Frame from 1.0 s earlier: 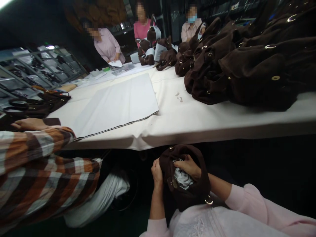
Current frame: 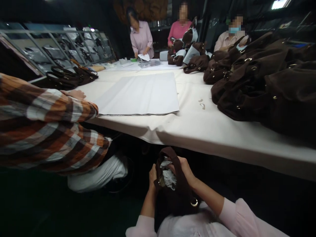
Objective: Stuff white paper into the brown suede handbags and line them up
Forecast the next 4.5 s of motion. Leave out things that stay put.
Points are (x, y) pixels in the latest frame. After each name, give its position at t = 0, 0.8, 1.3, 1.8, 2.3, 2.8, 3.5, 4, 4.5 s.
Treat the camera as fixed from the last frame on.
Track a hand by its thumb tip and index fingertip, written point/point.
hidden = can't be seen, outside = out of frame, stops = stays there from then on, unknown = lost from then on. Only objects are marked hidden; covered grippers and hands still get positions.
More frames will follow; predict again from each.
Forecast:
brown suede handbag: (174, 183) (180, 181) (180, 183) (176, 181) (179, 179) (185, 181) (184, 178) (184, 173) (185, 180)
crumpled white paper stuffing: (169, 176) (172, 173) (173, 172) (171, 164) (177, 173) (184, 178) (180, 168) (183, 169) hidden
right hand: (170, 165)/(169, 167) (179, 179)/(170, 171) (174, 185)/(164, 179) (171, 180)/(170, 181) (180, 169)/(181, 158) (191, 174)/(187, 168) (187, 173)/(191, 171) (188, 171)/(192, 171) (186, 178)/(190, 178)

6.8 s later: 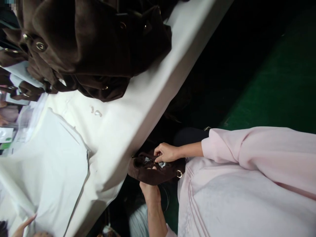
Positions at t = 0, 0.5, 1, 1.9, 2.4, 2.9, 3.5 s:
brown suede handbag: (154, 169) (153, 175) (159, 162) (158, 173) (160, 169) (158, 170) (159, 162)
crumpled white paper stuffing: (160, 163) (158, 167) (157, 169) (154, 173) (158, 168) (157, 167) hidden
right hand: (156, 162)/(156, 160) (155, 168)/(154, 164) (152, 160)/(152, 158) (152, 168)/(152, 166) (155, 163)/(155, 162) (152, 164)/(152, 163) (166, 168)/(156, 155)

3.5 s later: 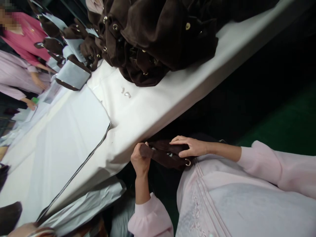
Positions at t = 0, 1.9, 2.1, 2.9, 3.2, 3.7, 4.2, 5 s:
brown suede handbag: (168, 154) (120, 109) (118, 110) (108, 82) (114, 77) (114, 77) (96, 71) (88, 64)
left hand: (148, 144)/(147, 147) (55, 161)/(70, 140) (71, 141)/(72, 133) (99, 120)/(97, 117) (98, 122)/(100, 119) stops
right hand: (180, 158)/(170, 145) (128, 73)/(125, 82) (117, 88)/(116, 97) (111, 101)/(99, 105) (101, 100)/(99, 101) (125, 104)/(120, 99) (105, 88)/(103, 86) (109, 117)/(108, 114)

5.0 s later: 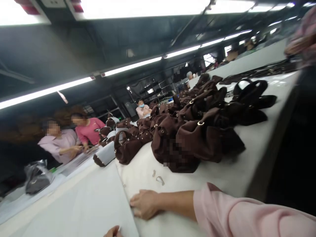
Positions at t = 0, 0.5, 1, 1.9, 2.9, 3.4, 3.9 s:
brown suede handbag: (207, 142) (207, 142) (202, 178) outside outside outside outside
right hand: (134, 217)/(132, 209) (212, 156)/(213, 122) (218, 181)/(218, 191) outside outside unknown

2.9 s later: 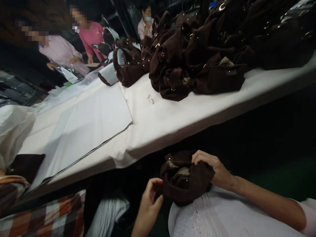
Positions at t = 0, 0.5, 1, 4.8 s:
brown suede handbag: (187, 176) (192, 183) (193, 180) (157, 111)
left hand: (164, 195)/(162, 186) (168, 182)/(175, 171) (168, 190)/(179, 170) (143, 120)/(140, 111)
right hand: (198, 167)/(198, 170) (198, 177)/(203, 180) (203, 173)/(191, 162) unknown

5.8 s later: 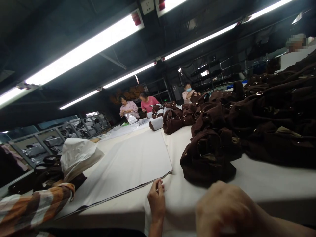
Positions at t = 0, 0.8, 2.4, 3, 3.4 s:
white paper sheet: (133, 163) (136, 162) hidden (173, 203) (183, 201)
left hand: (160, 182)/(161, 180) (145, 183)/(148, 182) unknown
right hand: (186, 235)/(187, 236) (155, 160)/(156, 159) unknown

